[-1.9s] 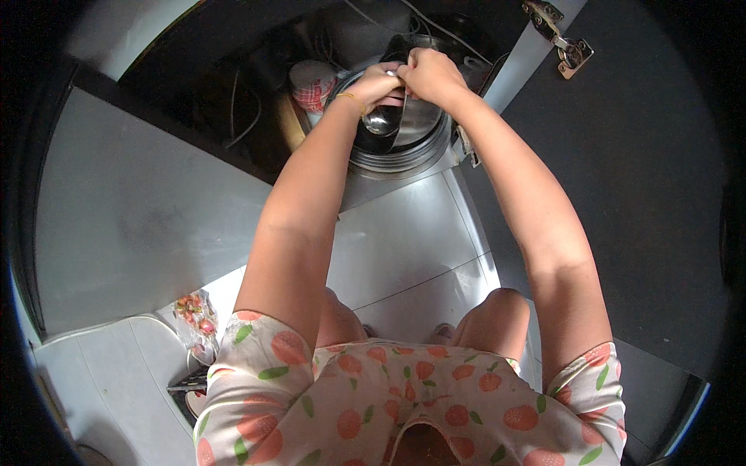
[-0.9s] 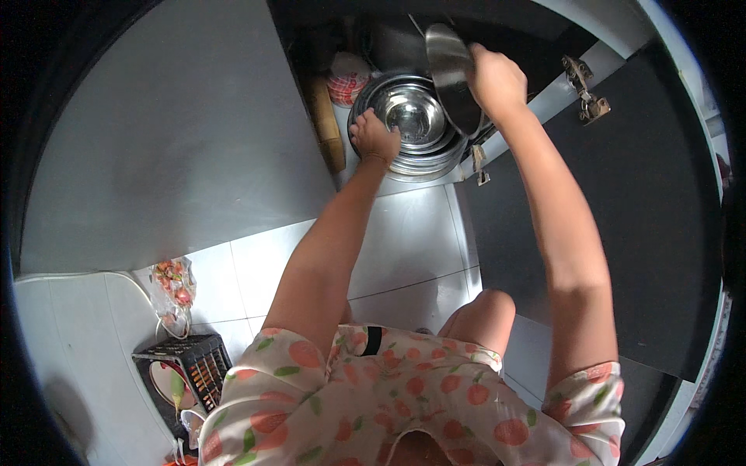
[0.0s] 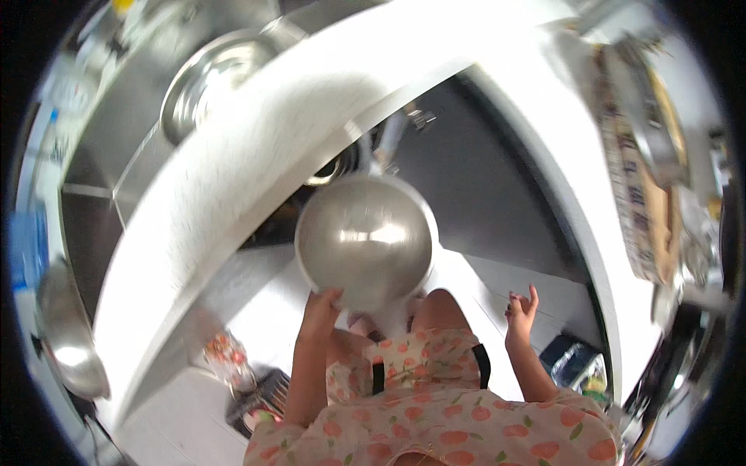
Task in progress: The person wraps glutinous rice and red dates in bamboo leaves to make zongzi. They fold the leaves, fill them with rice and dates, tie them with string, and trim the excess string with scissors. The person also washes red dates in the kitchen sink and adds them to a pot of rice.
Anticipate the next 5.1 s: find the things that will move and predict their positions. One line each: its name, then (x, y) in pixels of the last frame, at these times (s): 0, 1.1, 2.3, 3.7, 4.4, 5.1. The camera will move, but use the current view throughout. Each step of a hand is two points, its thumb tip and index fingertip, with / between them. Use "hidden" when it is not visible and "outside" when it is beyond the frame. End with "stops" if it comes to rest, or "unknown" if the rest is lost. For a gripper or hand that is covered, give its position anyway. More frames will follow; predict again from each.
large steel mixing bowl: (365, 241) (144, 116) (139, 160) (72, 175) outside outside
grey cabinet door: hidden (477, 193) (477, 193) (469, 166) (470, 170) (389, 162)
left hand: (338, 290)/(336, 278) (131, 145)/(110, 154) (140, 218)/(160, 210) (73, 236)/(86, 217) outside outside/(434, 12)
right hand: (511, 299)/(529, 286) (440, 365)/(435, 341) (518, 266)/(507, 255) (516, 207)/(517, 198) (490, 237)/(478, 235) (359, 222)/(346, 226)

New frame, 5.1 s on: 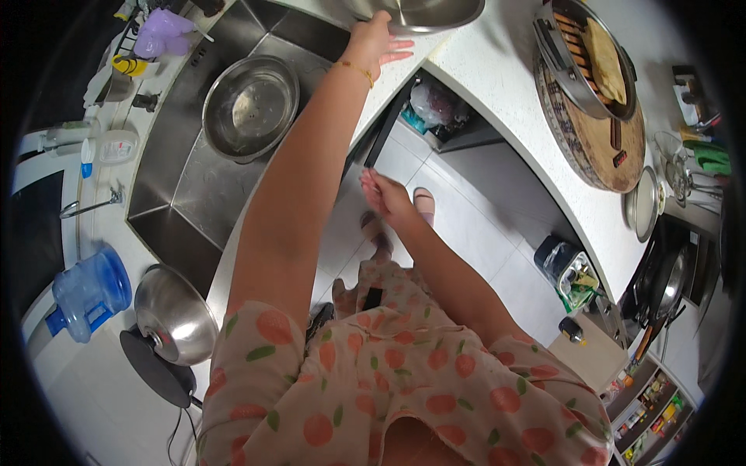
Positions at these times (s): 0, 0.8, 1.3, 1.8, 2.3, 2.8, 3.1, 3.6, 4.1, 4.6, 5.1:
large steel mixing bowl: (414, 7) outside stops
plastic bag of red dates: (432, 103) (432, 103) (435, 135) (436, 171) (521, 68) (508, 63) (539, 85) (539, 83) (531, 66) (553, 62) (553, 62)
left hand: (388, 12)/(392, 27) (377, 301)/(370, 299) (380, 316)/(375, 313) (384, 261)/(375, 249) (499, 117)/(499, 80) (506, 59)/(513, 59) (496, 31)/(506, 27) (507, 25)/(508, 22) (495, 0)/(502, 4) (584, 21)/outside outside
right hand: (374, 172)/(366, 175) (467, 94)/(465, 95) (469, 86)/(469, 89) (457, 164)/(465, 166) (528, 120)/(534, 103) (518, 92)/(530, 83) (567, 125)/(573, 115) (573, 116)/(575, 111) (547, 69)/(542, 52) (661, 97)/(619, 41) (664, 117)/(616, 68)

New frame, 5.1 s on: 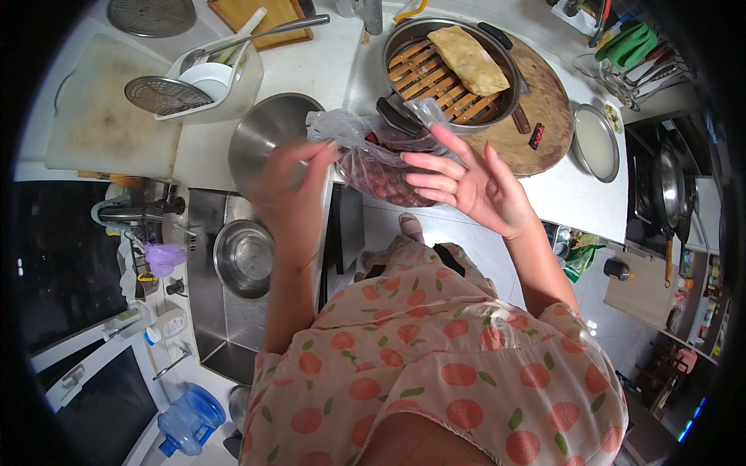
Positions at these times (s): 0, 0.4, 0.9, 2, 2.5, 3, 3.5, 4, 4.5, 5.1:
plastic bag of red dates: (382, 161) (382, 161) (382, 161) (382, 161) (382, 161) (405, 162) (406, 170) (556, 253) (647, 218) (639, 200)
left hand: (327, 159)/(325, 160) (397, 228)/(385, 194) (395, 191)/(399, 188) (323, 256)/(309, 240) (358, 159)/(297, 132) (343, 124)/(312, 116) (330, 135)/(337, 129) (553, 213)/(555, 211) (640, 219)/(638, 222) (640, 217)/(640, 214)
right hand: (492, 143)/(431, 130) (495, 153)/(426, 151) (470, 153)/(395, 157) (485, 160)/(486, 155) (579, 145)/(528, 117) (480, 195)/(491, 173) (462, 162)/(462, 156) (623, 231)/(612, 225) (679, 215)/(674, 210) (642, 219)/(641, 220)

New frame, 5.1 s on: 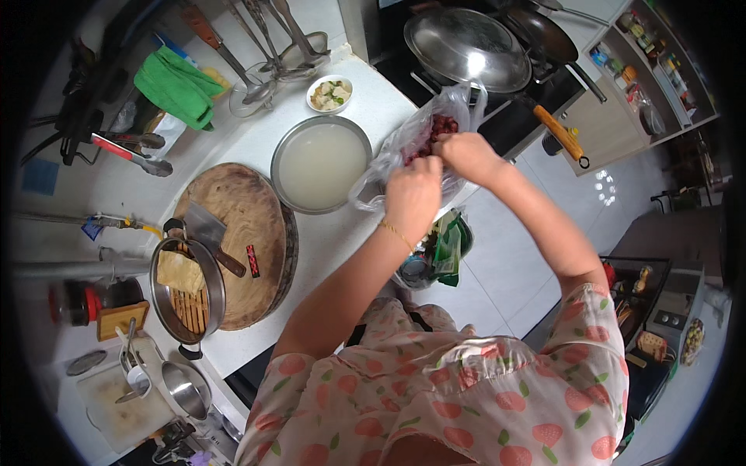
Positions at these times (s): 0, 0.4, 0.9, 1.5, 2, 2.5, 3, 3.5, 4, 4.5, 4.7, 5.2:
large steel mixing bowl: (185, 390) (185, 390) (185, 390) (209, 395) (362, 308) (356, 257) (345, 260) stops
plastic bag of red dates: (422, 146) (429, 152) (436, 154) (442, 148) (417, 157) (413, 159) (416, 164) stops
left hand: (422, 182)/(422, 176) (433, 225)/(427, 194) (203, 378)/(209, 388) (242, 409)/(240, 402) (362, 352)/(358, 339) (363, 298)/(356, 286) (367, 302)/(348, 298) (412, 152)/(410, 150) (391, 152)/(397, 150) (400, 149)/(398, 147) (411, 150)/(405, 146) (433, 161)/(416, 160)
right hand: (451, 157)/(453, 157) (440, 159)/(437, 139) (431, 149)/(434, 124) (423, 147)/(431, 140) (428, 132)/(425, 136) (422, 143)/(419, 145) (426, 136)/(424, 137) (408, 145)/(414, 126) (390, 145)/(398, 133) (401, 142)/(403, 134) (418, 144)/(418, 145) (434, 147)/(423, 151)

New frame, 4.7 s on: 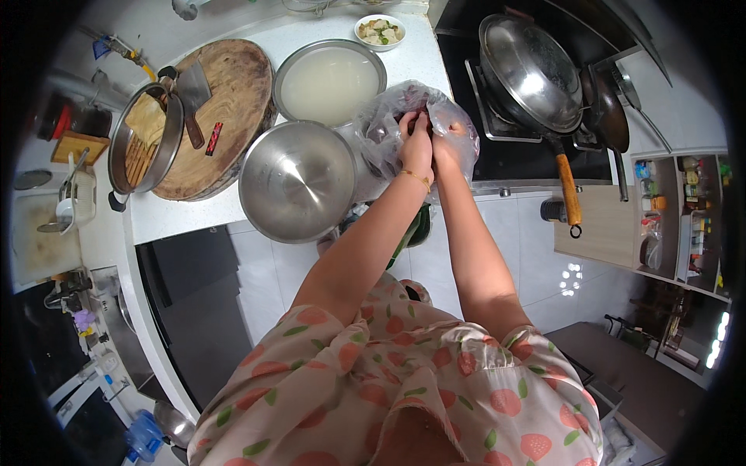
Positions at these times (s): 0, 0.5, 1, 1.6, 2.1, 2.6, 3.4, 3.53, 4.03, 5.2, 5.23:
double handful of red dates: (424, 128) (421, 131) (401, 157) (298, 186) stops
left hand: (421, 116)/(418, 111) (434, 131)/(419, 121) (408, 166)/(389, 151) (270, 178)/(272, 168) (362, 226)/(369, 217) (366, 237)/(367, 233) (366, 232)/(365, 231) (365, 230)/(365, 228) (343, 221)/(340, 212) (368, 235)/(368, 233) (368, 236)/(368, 233)
right hand: (431, 119)/(430, 120) (444, 123)/(431, 121) (419, 150)/(406, 141) (309, 176)/(300, 154) (422, 151)/(418, 144) (410, 151)/(424, 117) (418, 148)/(424, 128) (421, 147)/(426, 127) (415, 143)/(420, 122) (427, 128)/(431, 113) (429, 125)/(432, 113)

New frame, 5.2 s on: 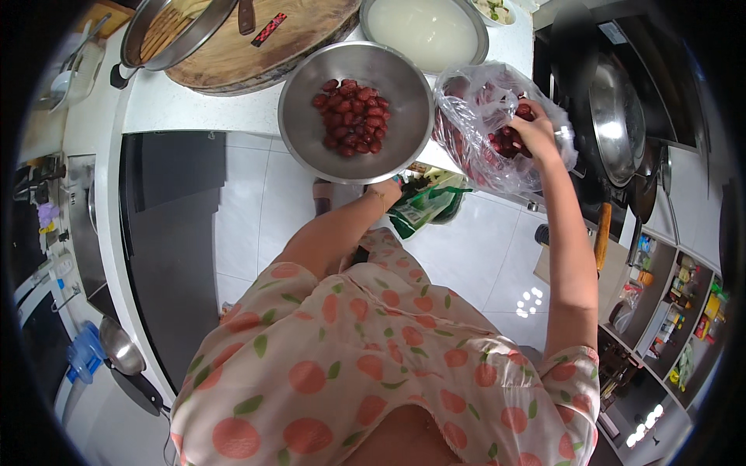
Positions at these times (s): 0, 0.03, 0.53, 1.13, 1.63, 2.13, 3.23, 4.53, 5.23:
large steel mixing bowl: (356, 112) (356, 112) (356, 112) (356, 112) (356, 112) (356, 112) (356, 112) (186, 118) (125, 121)
handful of red dates: (519, 122) (521, 122) (466, 89) hidden hidden hidden hidden hidden hidden
single red date: hidden hidden (349, 212) (302, 198) (299, 194) (293, 196) (297, 191) (99, 241) hidden
left hand: (385, 194)/(385, 192) (386, 194)/(385, 192) (345, 218)/(344, 210) (291, 203)/(303, 191) (289, 199)/(300, 186) (285, 202)/(294, 188) (286, 199)/(298, 184) (96, 241)/(97, 242) (115, 205)/(116, 203)
right hand: (504, 118)/(511, 105) (510, 116)/(514, 106) (474, 89)/(456, 58) (508, 76)/(498, 68) (485, 136)/(496, 113) (477, 137)/(488, 99) (506, 119)/(508, 87) (200, 160)/(208, 158) (110, 149)/(127, 126)

